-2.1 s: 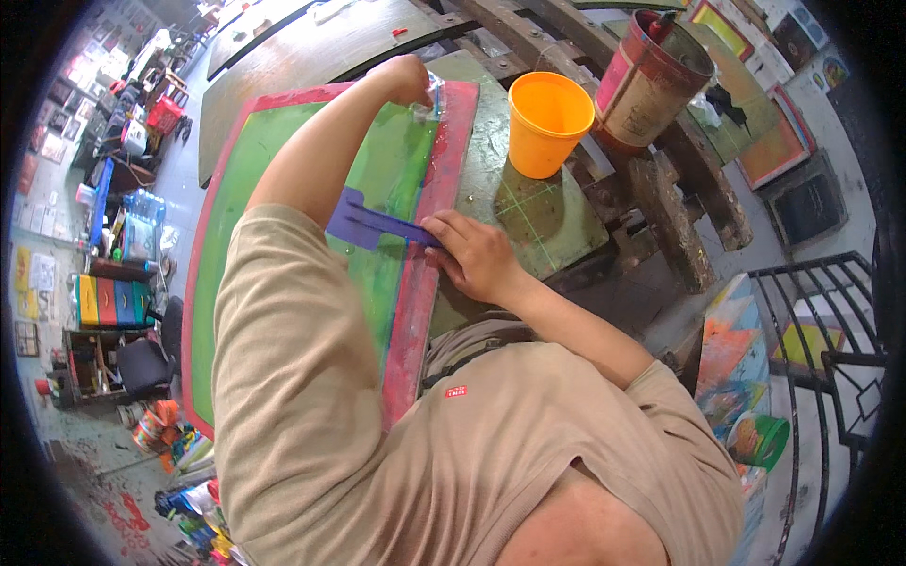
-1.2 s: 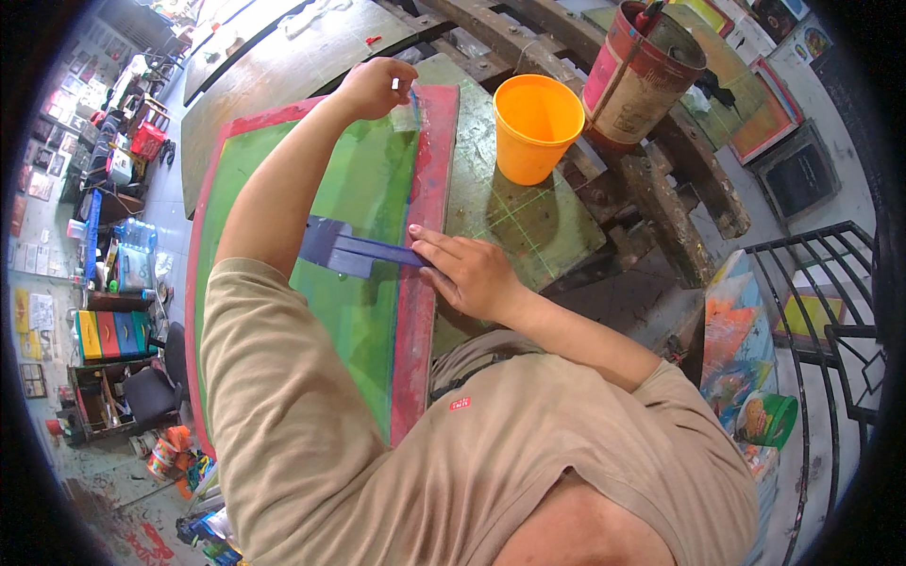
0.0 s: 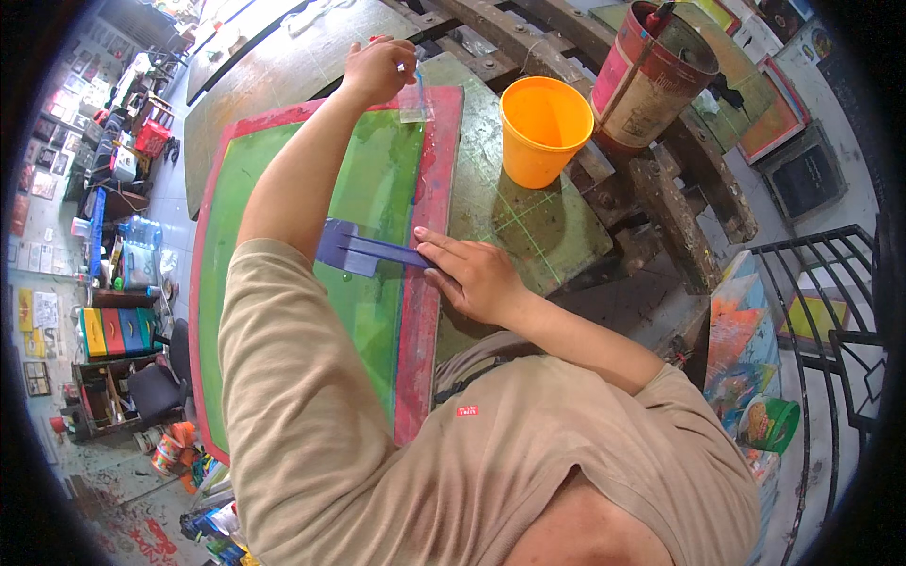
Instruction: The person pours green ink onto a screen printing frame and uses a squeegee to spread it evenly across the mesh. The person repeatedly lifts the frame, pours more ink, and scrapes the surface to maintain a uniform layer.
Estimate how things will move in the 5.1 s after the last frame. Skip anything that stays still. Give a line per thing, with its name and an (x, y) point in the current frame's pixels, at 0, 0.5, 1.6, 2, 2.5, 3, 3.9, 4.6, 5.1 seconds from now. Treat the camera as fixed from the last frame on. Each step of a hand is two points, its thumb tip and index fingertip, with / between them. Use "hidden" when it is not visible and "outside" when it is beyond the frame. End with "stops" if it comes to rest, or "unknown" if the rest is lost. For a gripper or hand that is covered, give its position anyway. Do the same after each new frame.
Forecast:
red-framed green printing screen: (326, 275) (326, 275) (326, 275) (326, 275) (326, 275) (326, 275) (326, 275) (307, 346) (306, 319)
purple plastic spatula: (368, 250) (370, 250) (371, 251) (370, 239) (363, 246) (364, 242) (366, 226) (371, 229) (403, 230)
clear tape strip with blue edge: (415, 99) (416, 91) (411, 46) (396, 8) (353, 50) (319, 39) (220, 532) hidden hidden
left hand: (411, 82)/(405, 77) (408, 67)/(404, 67) (382, 29)/(388, 26) outside (237, 37)/(227, 36) (161, 46)/(157, 48) outside (316, 519)/(315, 489) (312, 513)/(312, 485)
right hand: (429, 277)/(423, 248) (432, 278)/(423, 250) (431, 280)/(424, 252) (438, 270)/(430, 244) (434, 276)/(426, 250) (437, 270)/(427, 245) (437, 245)/(423, 222) (434, 255)/(425, 229) (473, 260)/(459, 229)

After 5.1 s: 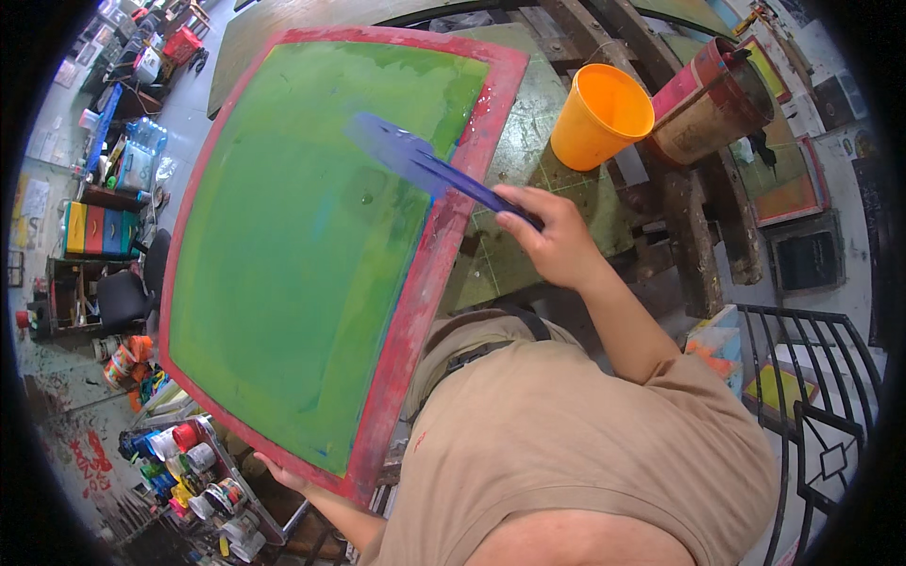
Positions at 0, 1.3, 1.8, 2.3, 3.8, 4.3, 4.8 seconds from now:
red-framed green printing screen: (311, 233) (314, 221) (313, 222) (304, 236) (318, 210) (307, 132) (307, 132)
purple plastic spatula: (439, 170) (492, 107) (484, 108) (463, 134) (533, 192) (497, 236) (385, 262)
clear tape strip with blue edge: hidden hidden hidden hidden hidden (375, 426) (298, 426)
left hand: (255, 454)/(261, 423) (255, 454)/(262, 421) (257, 452)/(261, 420) (264, 454)/(264, 424) (303, 396)/(304, 373) (330, 435)/(322, 430) (288, 431)/(285, 436)
right hand: (501, 218)/(495, 185) (517, 164)/(526, 152) (508, 163)/(517, 144) (515, 191)/(513, 170) (582, 252)/(574, 221) (559, 277)/(554, 248) (470, 272)/(479, 247)

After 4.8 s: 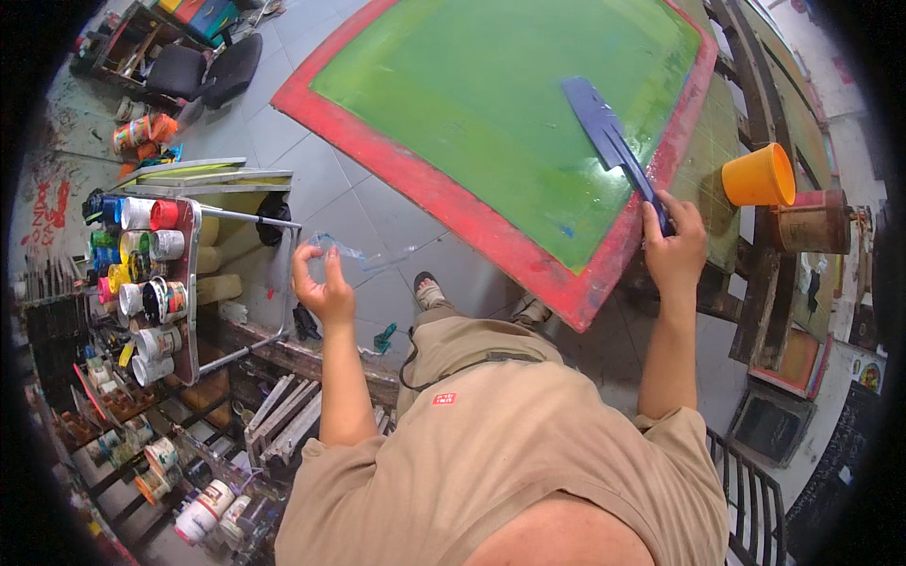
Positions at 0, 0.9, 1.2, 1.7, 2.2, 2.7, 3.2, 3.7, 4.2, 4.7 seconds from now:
clear tape strip with blue edge: (345, 250) (234, 263) (219, 257) (180, 183) (141, 126) (191, 51) outside outside outside outside
left hand: (330, 249)/(320, 253) (184, 318)/(193, 274) (182, 300)/(196, 263) (134, 277)/(149, 256) (158, 170)/(182, 147) (206, 69)/(213, 64) outside outside outside outside
right hand: (648, 205)/(659, 194) (252, 270)/(251, 224) (220, 261)/(217, 249) (175, 174)/(178, 173) (147, 121)/(150, 119) (207, 58)/(224, 37) outside outside outside outside

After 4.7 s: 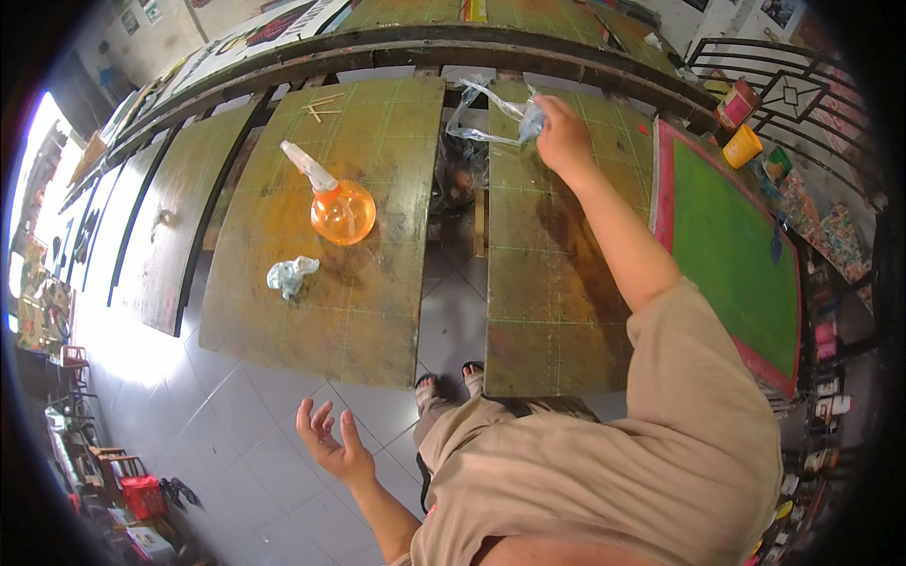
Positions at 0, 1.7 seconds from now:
clear tape strip with blue edge: (529, 120) (672, 239)
left hand: (346, 415)/(307, 400) (654, 454)/(657, 446)
right hand: (542, 132)/(536, 99) (664, 506)/(669, 503)

